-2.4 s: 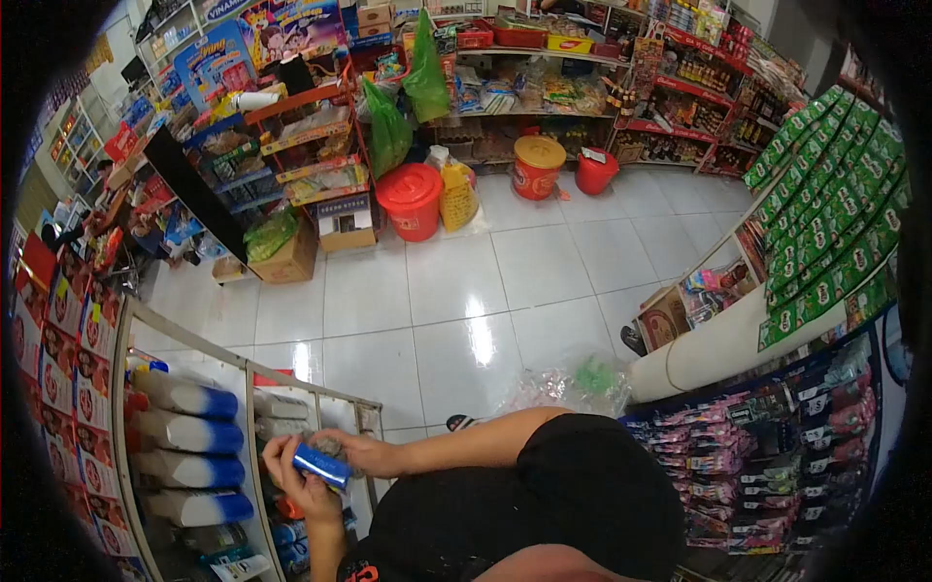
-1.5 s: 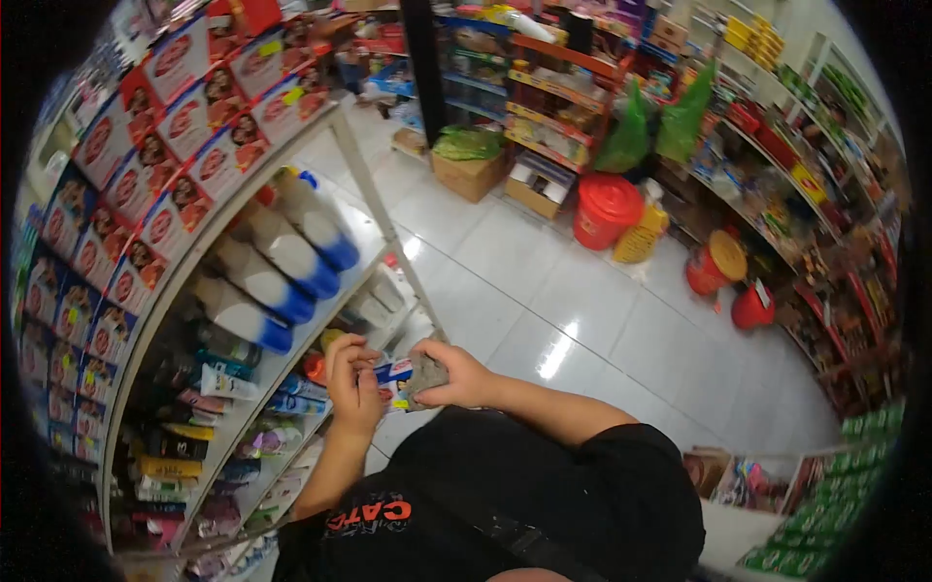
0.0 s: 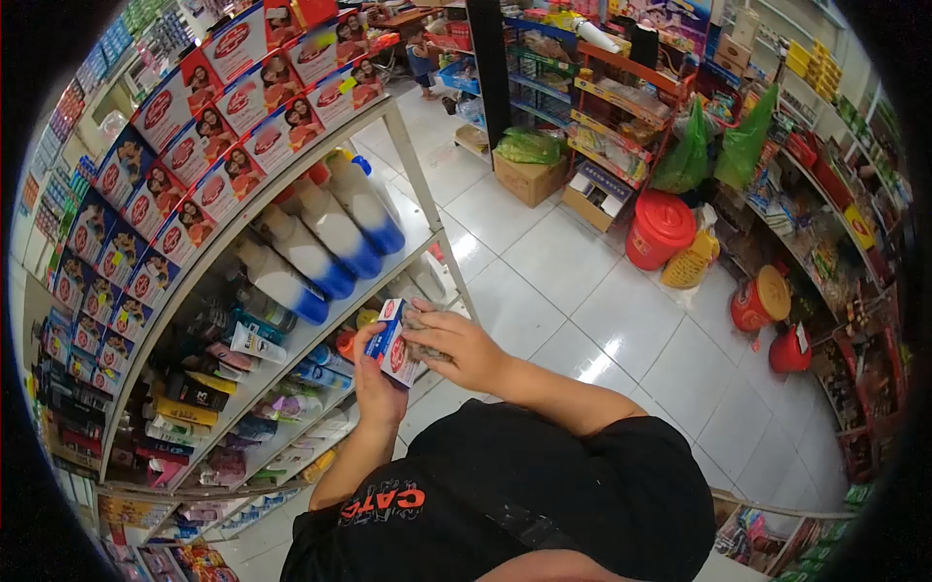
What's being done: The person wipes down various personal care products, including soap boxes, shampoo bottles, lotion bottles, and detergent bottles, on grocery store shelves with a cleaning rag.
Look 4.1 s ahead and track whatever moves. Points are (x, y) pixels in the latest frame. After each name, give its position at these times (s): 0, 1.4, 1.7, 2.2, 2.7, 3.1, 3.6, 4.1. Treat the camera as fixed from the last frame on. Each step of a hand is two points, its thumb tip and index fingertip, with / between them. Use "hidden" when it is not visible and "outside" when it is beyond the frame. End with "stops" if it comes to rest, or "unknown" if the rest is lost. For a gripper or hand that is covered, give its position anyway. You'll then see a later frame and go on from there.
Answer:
dark blue and white Lifebuoy soap box: (390, 343) (389, 360) (390, 367) (395, 353) (392, 371) (359, 347) (356, 334) (140, 411)
grey cleaning rag: (422, 335) (397, 338) (395, 343) (416, 315) (392, 347) (403, 346) (411, 358) (579, 215)
left hand: (358, 355)/(379, 325) (406, 381)/(366, 315) (389, 384)/(364, 317) (362, 354)/(380, 318) (360, 336)/(382, 323) (312, 362)/(330, 331) (368, 368)/(312, 337) (132, 428)/(117, 423)
right hand: (423, 358)/(407, 333) (398, 361)/(386, 347) (397, 367)/(389, 348) (420, 332)/(411, 313) (401, 372)/(384, 353) (401, 339)/(392, 323) (409, 333)/(394, 330) (581, 191)/(568, 134)

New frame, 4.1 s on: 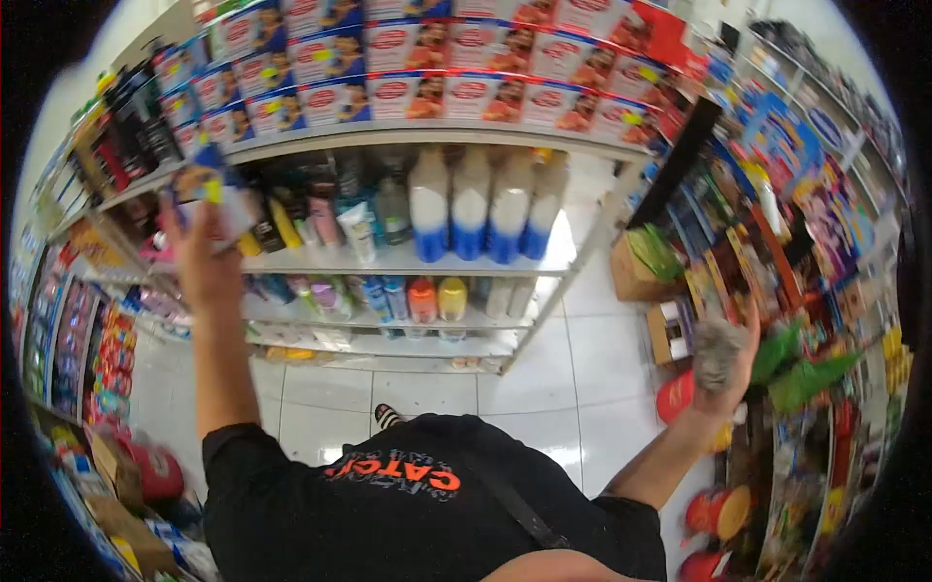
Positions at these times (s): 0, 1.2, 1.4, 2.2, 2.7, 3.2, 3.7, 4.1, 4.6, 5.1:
dark blue and white Lifebuoy soap box: (213, 196) (206, 51) stops
light blue Lifebuoy soap box: (181, 65) hidden hidden (172, 73) (175, 65) (168, 160) (481, 347) (481, 359) (495, 375) (494, 365)
grey cleaning rag: (717, 355) (527, 344) (513, 340) (495, 320) (489, 323) (489, 329) (542, 335) (506, 371) (547, 348) (547, 342)
left hand: (200, 206)/(183, 187) (195, 23)/(189, 29) (205, 13)/(202, 19) (166, 10)/(185, 12) (165, 24)/(159, 33) (143, 107)/(170, 78) (475, 319)/(496, 325) (484, 332)/(512, 339) (507, 327)/(532, 339) (516, 340)/(523, 332)
right hand: (734, 343)/(748, 297) (536, 325)/(523, 313) (522, 316)/(509, 306) (503, 297)/(491, 290) (497, 301)/(487, 294) (490, 313)/(486, 300) (545, 335)/(559, 309) (501, 399)/(506, 359) (537, 364)/(551, 332) (542, 354)/(552, 328)

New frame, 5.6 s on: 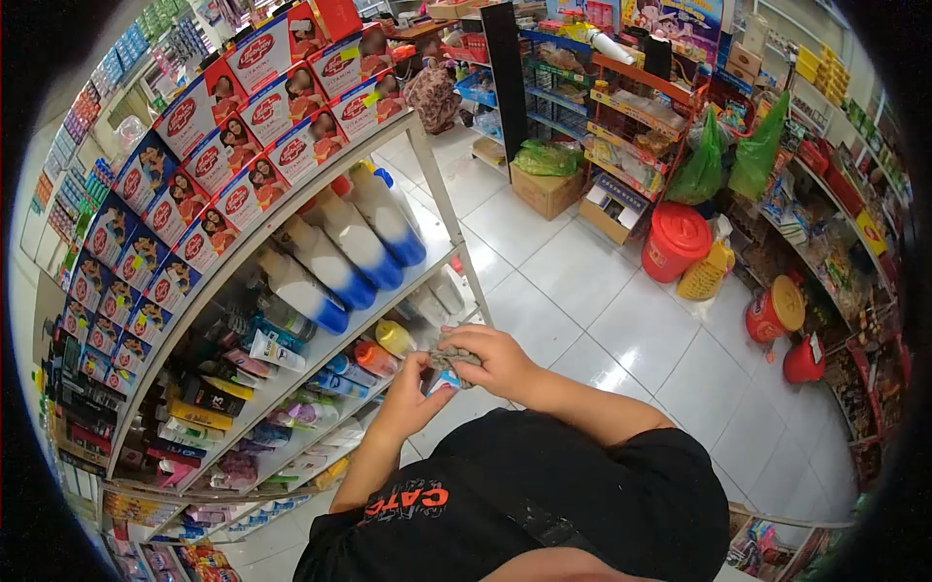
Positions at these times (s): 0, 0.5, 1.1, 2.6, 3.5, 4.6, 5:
light blue Lifebuoy soap box: (444, 378) (439, 382) (427, 383) (461, 398) (424, 347) (434, 351) (428, 360)
grey cleaning rag: (453, 359) (471, 340) (462, 350) (466, 338) (456, 345) (450, 347) (444, 342)
left hand: (451, 389)/(432, 361) (439, 397)/(421, 375) (424, 393)/(411, 359) (434, 397)/(448, 372) (405, 357)/(452, 360) (412, 367)/(442, 371) (406, 362)/(441, 362)
right hand: (457, 368)/(445, 346) (474, 339)/(465, 320) (461, 352)/(453, 332) (471, 337)/(464, 317) (466, 354)/(450, 319) (446, 394)/(427, 376) (443, 372)/(425, 352)

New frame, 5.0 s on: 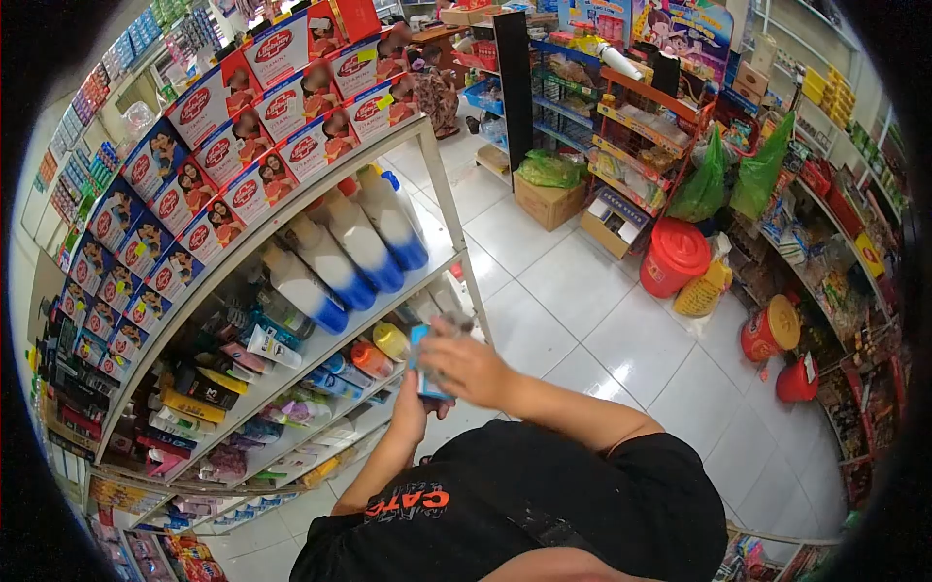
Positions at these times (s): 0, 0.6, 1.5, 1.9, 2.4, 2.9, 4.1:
light blue Lifebuoy soap box: (427, 364) (412, 354) (427, 381) (175, 406) (49, 350) (60, 320) (66, 331)
grey cleaning rag: (444, 346) (448, 349) (449, 351) (473, 349) (479, 349) (477, 355) (466, 358)
left hand: (405, 365)/(439, 366) (372, 362)/(425, 356) (446, 420)/(404, 354) (180, 438)/(148, 415) unknown
right hand: (442, 376)/(425, 355) (442, 364)/(443, 341) (440, 359)/(441, 342) (468, 341)/(468, 327) (477, 335)/(476, 324) (473, 341)/(474, 330) (461, 345)/(461, 336)

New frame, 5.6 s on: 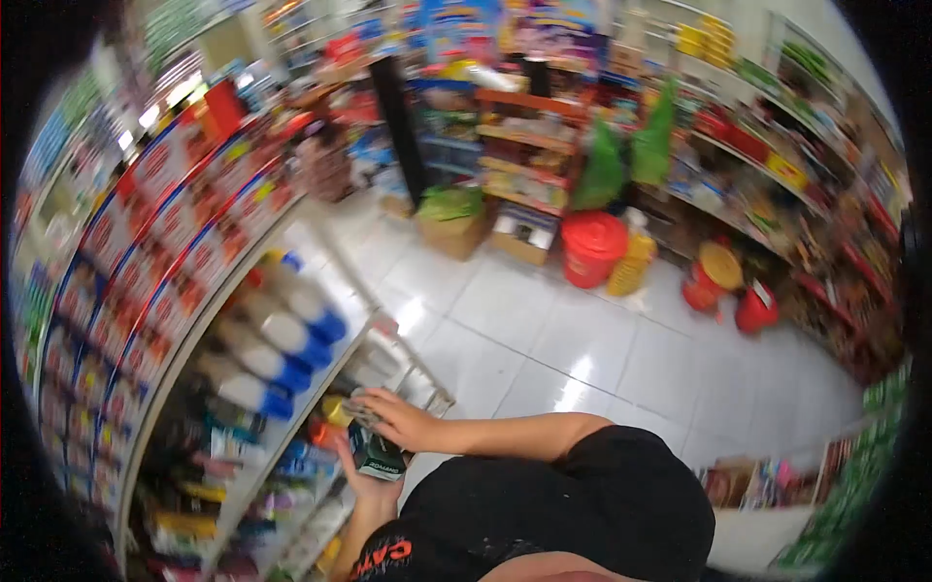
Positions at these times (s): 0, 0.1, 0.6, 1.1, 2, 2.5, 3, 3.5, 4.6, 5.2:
dark green soap box: (377, 451) (382, 450) (374, 416) (374, 429) (400, 442) (388, 433) (381, 427) (411, 417) (312, 484) (308, 497)
grey cleaning rag: (363, 412) (371, 411) (375, 440) (373, 445) (392, 386) (384, 387) (390, 396) (457, 447) (331, 495) (305, 504)
left hand: (335, 438)/(371, 412) (345, 430)/(369, 409) (347, 411)/(370, 393) (335, 416)/(369, 399) (390, 423)/(393, 410) (364, 418)/(363, 392) (360, 413)/(367, 392) (384, 407)/(391, 377) (298, 494)/(309, 467) (296, 500)/(291, 474)
right hand: (375, 429)/(352, 402) (384, 431)/(361, 403) (396, 454)/(366, 436) (397, 449)/(366, 440) (394, 393)/(382, 375) (389, 406)/(372, 380) (389, 404)/(380, 380) (429, 414)/(415, 406) (343, 510)/(318, 493) (309, 510)/(282, 499)

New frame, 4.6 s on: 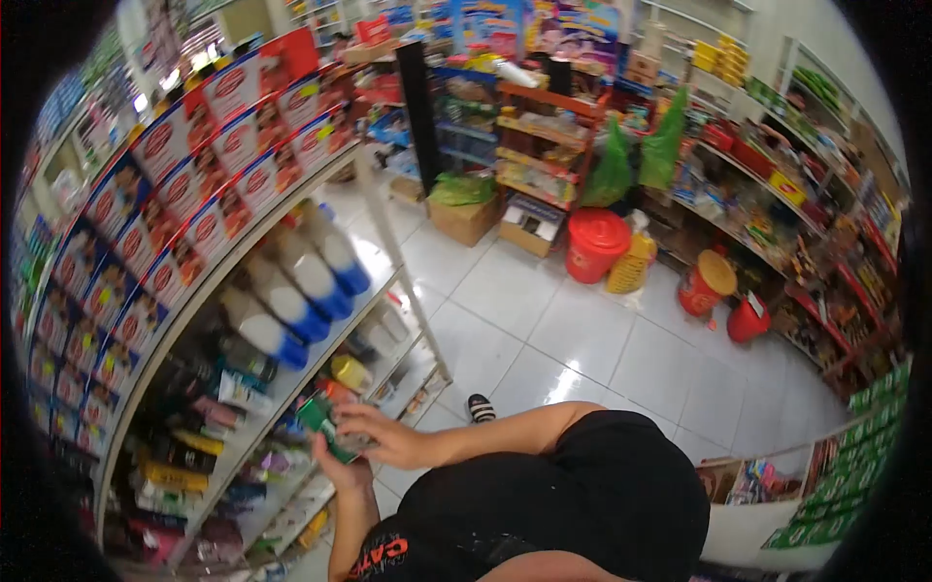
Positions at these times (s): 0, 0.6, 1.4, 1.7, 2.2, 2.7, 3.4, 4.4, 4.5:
grey cleaning rag: (351, 434) (324, 440) (402, 366) (407, 376) (406, 386) (401, 389) (402, 391) stops
left hand: (311, 437)/(325, 411) (309, 442)/(305, 417) unknown
right hand: (360, 452)/(339, 431) (327, 449)/(301, 433) (401, 359)/(390, 341) (405, 368)/(394, 350) (400, 382)/(389, 365) (399, 388)/(387, 372) (399, 389)/(388, 373) (397, 394)/(387, 379) (397, 396)/(386, 381)

